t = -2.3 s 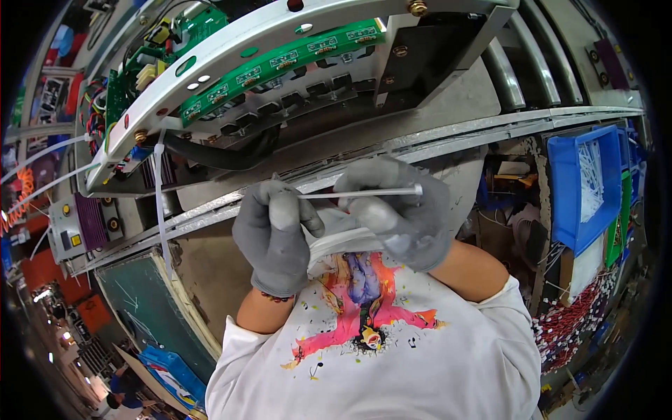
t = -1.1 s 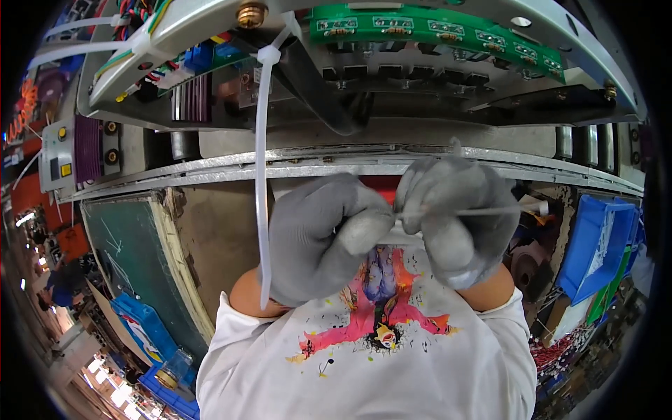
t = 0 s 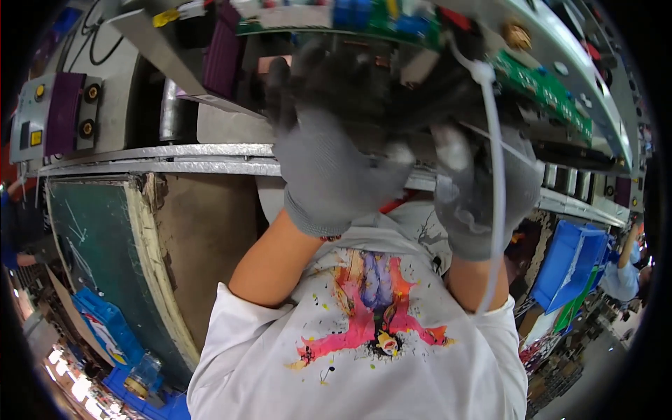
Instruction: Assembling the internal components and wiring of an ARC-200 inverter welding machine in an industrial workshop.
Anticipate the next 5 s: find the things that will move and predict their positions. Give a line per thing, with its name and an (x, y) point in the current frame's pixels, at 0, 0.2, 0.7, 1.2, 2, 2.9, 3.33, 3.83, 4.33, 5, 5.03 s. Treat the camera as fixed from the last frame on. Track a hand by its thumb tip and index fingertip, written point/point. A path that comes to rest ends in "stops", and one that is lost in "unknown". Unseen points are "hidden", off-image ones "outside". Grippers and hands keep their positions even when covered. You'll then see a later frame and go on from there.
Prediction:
thin white zip tie: (496, 142) (498, 136) (518, 136) (513, 145) (385, 95) (389, 91) (382, 96) (388, 95) (388, 94) (383, 93) (382, 94)
left hand: (379, 123)/(346, 52) (394, 129)/(343, 46) (404, 127)/(365, 53) (411, 133)/(367, 58) (369, 118)/(370, 109) (359, 129)/(369, 111) (379, 121)/(387, 129) (387, 127)/(395, 126) (386, 127)/(394, 129) (391, 146)/(398, 136) (389, 141)/(398, 134)
right hand: (430, 125)/(439, 115) (435, 127)/(457, 119) (466, 111)/(488, 91) (463, 121)/(479, 105) (434, 134)/(452, 123) (402, 136)/(409, 120) (397, 155)/(410, 142) (404, 155)/(415, 148) (399, 154)/(411, 145) (402, 155)/(404, 138) (399, 155)/(401, 138)

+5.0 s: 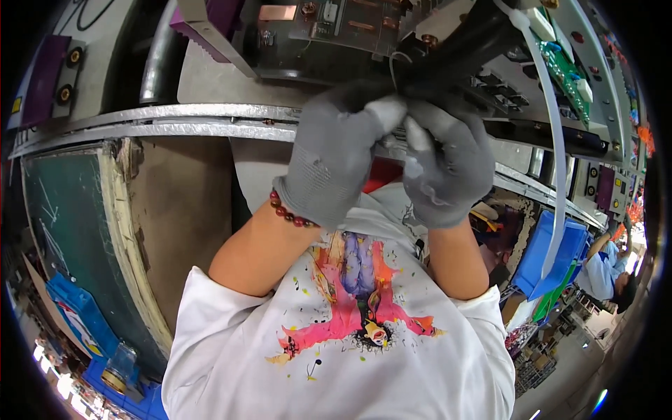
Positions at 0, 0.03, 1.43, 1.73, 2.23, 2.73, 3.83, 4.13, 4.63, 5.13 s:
thin white zip tie: (396, 57) (395, 57) hidden hidden hidden hidden (388, 84) stops
thin white zip tie: hidden hidden hidden hidden hidden hidden (477, 120) (485, 148) hidden hidden
left hand: (397, 112)/(402, 105) (395, 108)/(402, 102) (345, 101)/(330, 95) (342, 118)/(330, 106) (462, 247)/(452, 235) (464, 239)/(451, 213) (455, 127)/(461, 97) (448, 125)/(443, 90) (445, 123)/(442, 90) (440, 119)/(440, 94)
right hand: (405, 124)/(410, 106) (402, 124)/(407, 105) (359, 92)/(365, 60) (346, 143)/(354, 105) (548, 256)/(553, 247) (571, 295)/(571, 294) (474, 141)/(476, 144) (486, 172)/(484, 172) (463, 142)/(469, 147) (453, 127)/(459, 130)

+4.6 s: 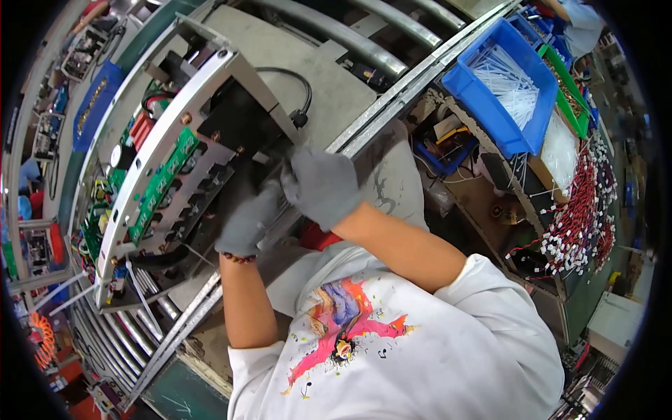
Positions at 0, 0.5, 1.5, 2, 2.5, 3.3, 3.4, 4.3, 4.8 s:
left hand: (274, 180)/(258, 161) (276, 178)/(266, 159) (263, 181)/(272, 188) (278, 200)/(255, 183) (265, 191)/(265, 178) (268, 184)/(260, 179) (270, 187)/(260, 182) stops
right hand: (297, 170)/(304, 166) (291, 165)/(299, 158) (293, 185)/(290, 185) (281, 179)/(280, 170) (283, 175)/(271, 164) (290, 176)/(280, 170) stops

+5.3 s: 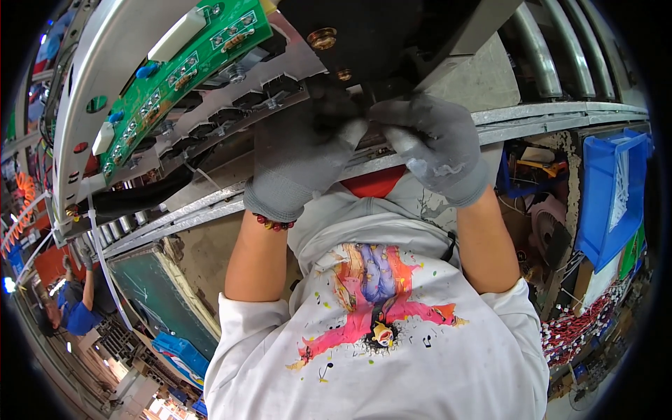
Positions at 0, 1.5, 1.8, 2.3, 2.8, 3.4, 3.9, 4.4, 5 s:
open welding machine chassis: (231, 89) (290, 48) (246, 58) (277, 72) (270, 76) (245, 79) (245, 93) (263, 73) (232, 95)
left hand: (359, 124)/(353, 116) (356, 147)/(347, 129) (173, 141)/(139, 147) (219, 121)/(197, 119) (166, 143)/(143, 150) (153, 144)/(146, 134) (176, 134)/(148, 143) (189, 219)/(153, 201) (121, 176)/(106, 185)
right hand: (392, 128)/(379, 112) (487, 79)/(483, 58) (476, 61)/(458, 49) (478, 78)/(471, 64) (420, 133)/(446, 115) (349, 134)/(366, 130) (395, 140)/(392, 122) (460, 77)/(488, 53) (395, 114)/(386, 94)

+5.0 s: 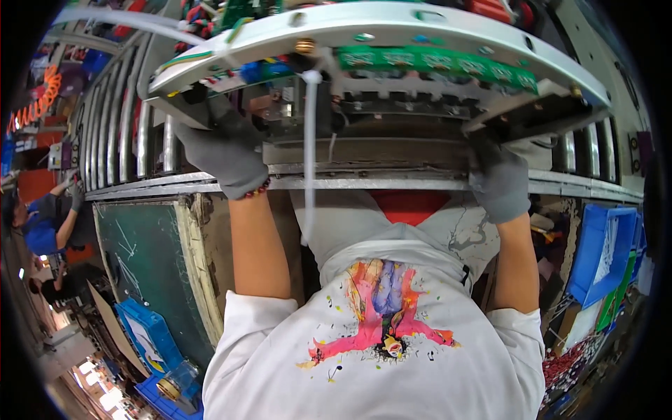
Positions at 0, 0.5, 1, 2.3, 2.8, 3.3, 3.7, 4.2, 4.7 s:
open welding machine chassis: (383, 79) (461, 72) (484, 56) stops
red-black twisted wire with white connectors: hidden hidden hidden (497, 214) (479, 258) (389, 209) (287, 236) (264, 214) (223, 193)
red-blue twisted wire with white connectors: hidden hidden hidden hidden hidden (569, 251) (386, 236) (338, 212) (348, 160)
left hand: (217, 89)/(184, 92) (493, 100)/(486, 70) (471, 213)/(478, 144) (492, 260)/(486, 235) (501, 272)/(477, 256) (455, 243)/(468, 215) (352, 263)/(337, 202) (301, 222)/(303, 193) (277, 166)/(235, 135)
right hand: (472, 152)/(471, 135) (489, 165)/(508, 150) (595, 318)/(594, 319) (514, 405)/(519, 401) outside (568, 246)/(556, 224) (400, 221)/(387, 195) (346, 223)/(329, 198) (353, 151)/(343, 129)

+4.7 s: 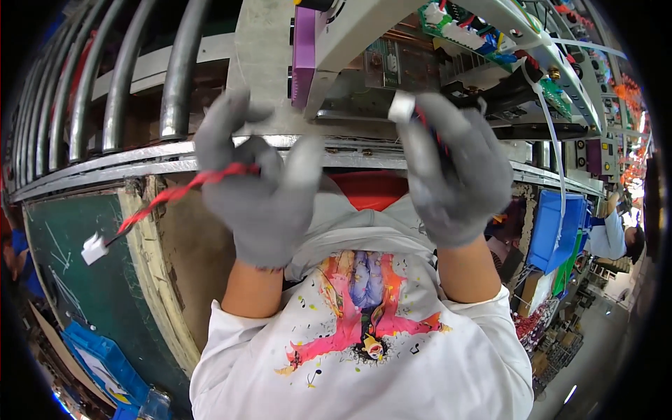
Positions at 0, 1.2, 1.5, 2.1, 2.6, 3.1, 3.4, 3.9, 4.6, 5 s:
open welding machine chassis: (452, 58) (444, 44) (448, 58) (446, 86) (446, 86) (446, 86) (446, 86) (446, 86) (446, 86) (428, 71)
red-black twisted wire with white connectors: (215, 175) (324, 54) (299, 59) (427, 235) (460, 219) (484, 207) (464, 213) (436, 206) hidden hidden
red-blue twisted wire with white connectors: (436, 136) hidden hidden (400, 124) stops
left hand: (298, 140)/(240, 93) (339, 94)/(312, 55) (338, 100)/(303, 63) (356, 234)/(360, 216) (462, 222)/(464, 193) (420, 212)/(422, 195) (459, 227)/(448, 188) (424, 203)/(425, 191) (327, 129)/(280, 83) (319, 104)/(299, 72)
right hand: (411, 128)/(423, 103) (409, 69)/(415, 63) (399, 82)/(415, 89) (531, 224)/(521, 186) (499, 232)/(492, 215) (555, 211)/(564, 200) (454, 225)/(464, 198) (444, 212)/(452, 192) (431, 115)/(436, 106) (424, 107)/(428, 103)

